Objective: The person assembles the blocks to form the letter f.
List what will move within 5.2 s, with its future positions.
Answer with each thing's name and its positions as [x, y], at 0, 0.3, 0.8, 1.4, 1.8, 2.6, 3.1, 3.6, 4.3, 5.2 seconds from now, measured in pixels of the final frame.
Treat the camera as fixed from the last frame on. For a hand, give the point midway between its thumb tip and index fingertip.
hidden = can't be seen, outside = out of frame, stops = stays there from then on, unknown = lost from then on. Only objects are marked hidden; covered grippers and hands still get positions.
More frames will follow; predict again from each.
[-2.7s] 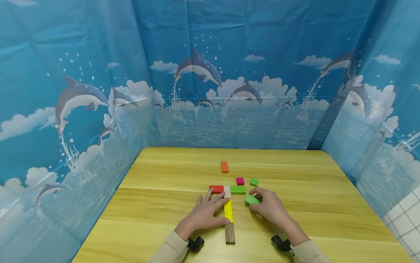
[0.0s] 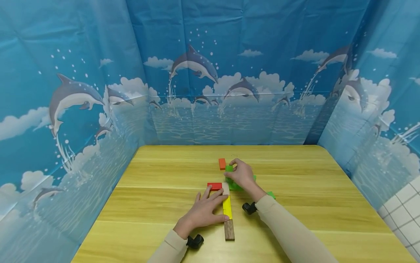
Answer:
right hand: [233, 170] [230, 171] [228, 174] [230, 174] [232, 169] [229, 160] [227, 161] [228, 163] [232, 160] [235, 160]

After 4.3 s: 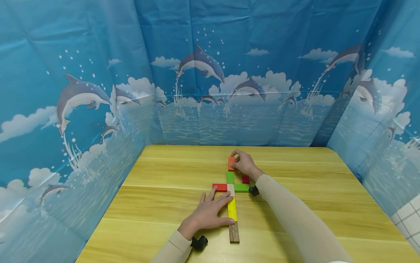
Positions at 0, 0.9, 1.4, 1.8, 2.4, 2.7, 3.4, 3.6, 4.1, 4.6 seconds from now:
right hand: [237, 161] [240, 160] [240, 162] [240, 164] [241, 164] [241, 165] [245, 161] [247, 162] [250, 170] [251, 177]

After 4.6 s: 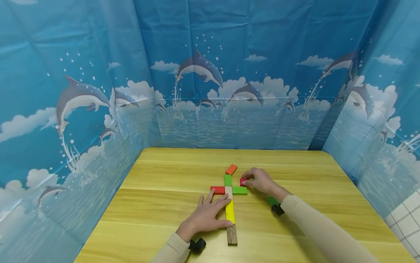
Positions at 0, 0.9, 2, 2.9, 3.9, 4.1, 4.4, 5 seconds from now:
small magenta block: [243, 182] [244, 181] [243, 174] [242, 168] stops
right hand: [249, 180] [249, 181] [249, 173] [248, 166] [246, 163] [246, 163] [246, 162] [251, 160]

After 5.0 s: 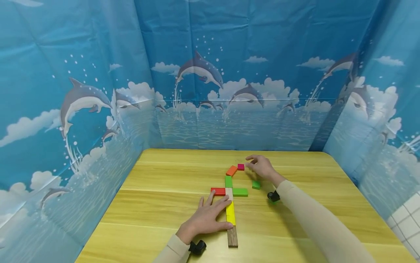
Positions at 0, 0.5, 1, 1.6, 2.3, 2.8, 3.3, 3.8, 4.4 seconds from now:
small green block: [256, 185] [256, 185] [256, 185] [256, 184] [256, 184] [256, 183] [256, 179] [255, 174] [252, 170]
right hand: [252, 162] [257, 169] [260, 179] [260, 183] [260, 183] [262, 181] [262, 177] [260, 172] [258, 169]

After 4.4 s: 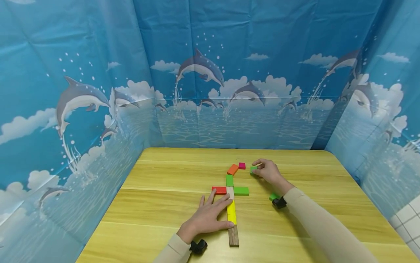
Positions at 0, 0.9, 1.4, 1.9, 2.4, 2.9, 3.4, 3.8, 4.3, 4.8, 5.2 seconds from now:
right hand: [259, 168] [256, 167] [256, 166] [255, 166] [259, 164] [266, 166] [271, 176] [275, 185] [276, 192] stops

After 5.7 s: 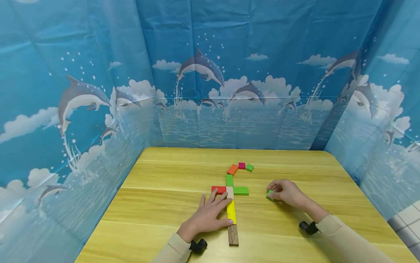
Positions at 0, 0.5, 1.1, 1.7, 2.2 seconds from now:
small green block: [270, 194] [268, 190] [262, 182] [258, 176] [255, 172]
right hand: [274, 192] [272, 187] [267, 179] [264, 173] [261, 170]

